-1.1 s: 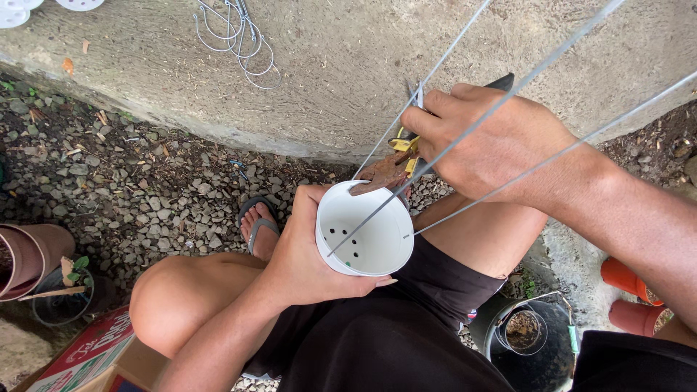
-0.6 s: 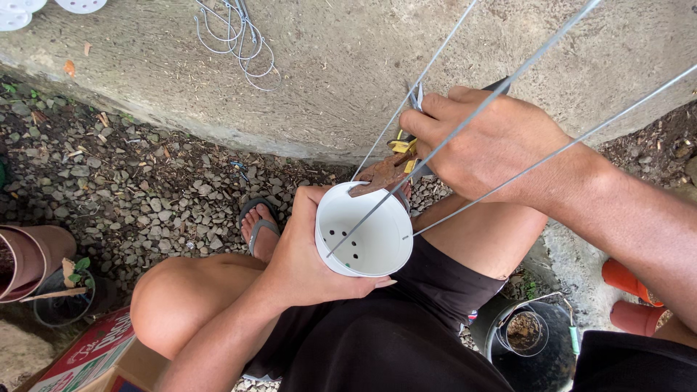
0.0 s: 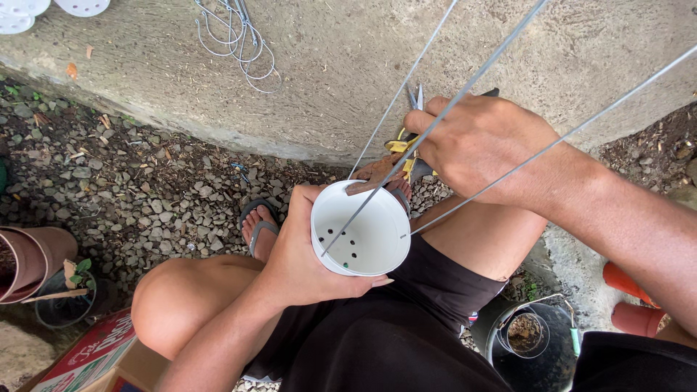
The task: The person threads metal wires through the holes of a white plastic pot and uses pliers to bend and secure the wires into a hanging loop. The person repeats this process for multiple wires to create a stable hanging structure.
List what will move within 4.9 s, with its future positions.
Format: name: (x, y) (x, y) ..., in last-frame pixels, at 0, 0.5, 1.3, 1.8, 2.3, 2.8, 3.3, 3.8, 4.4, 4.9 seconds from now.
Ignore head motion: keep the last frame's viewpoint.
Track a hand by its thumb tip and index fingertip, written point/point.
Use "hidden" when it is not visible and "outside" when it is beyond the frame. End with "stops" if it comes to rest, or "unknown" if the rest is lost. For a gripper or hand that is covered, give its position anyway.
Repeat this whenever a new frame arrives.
white plastic pot: (360, 228) (360, 229) (350, 213) (341, 235) (351, 233) (365, 231) (367, 236) (367, 237) (367, 238) (361, 226)
rusty pliers with yellow and black handles: (396, 166) (396, 167) (405, 128) (392, 107) (393, 111) (410, 171) (408, 174) (406, 179) (406, 178) (417, 154)
metal hanger wire: (402, 88) (403, 88) (367, 67) (366, 74) (382, 70) (431, 90) (445, 97) (471, 100) (468, 99) (437, 82)
metal hanger wire: (432, 126) (439, 128) (338, 92) (198, 89) (241, 97) (455, 126) (486, 132) (525, 149) (525, 148) (453, 115)
metal hanger wire: (555, 144) (556, 147) (520, 105) (448, 113) (544, 126) (567, 173) (564, 180) (561, 196) (561, 195) (567, 165)
left hand: (381, 279)/(337, 200) (383, 281)/(341, 196) (374, 266)/(332, 182) (346, 298)/(346, 196) (362, 292)/(346, 196) (378, 285)/(349, 197) (382, 287)/(351, 204) (381, 287)/(350, 206) (380, 289)/(351, 207) (375, 280)/(344, 197)
right hand: (437, 162)/(451, 153) (436, 163)/(454, 155) (399, 157)/(399, 145) (360, 174)/(357, 168) (369, 165)/(363, 163) (450, 179)/(425, 161) (442, 167)/(441, 160) (443, 174)/(440, 164) (438, 174)/(442, 166) (433, 169)/(423, 155)

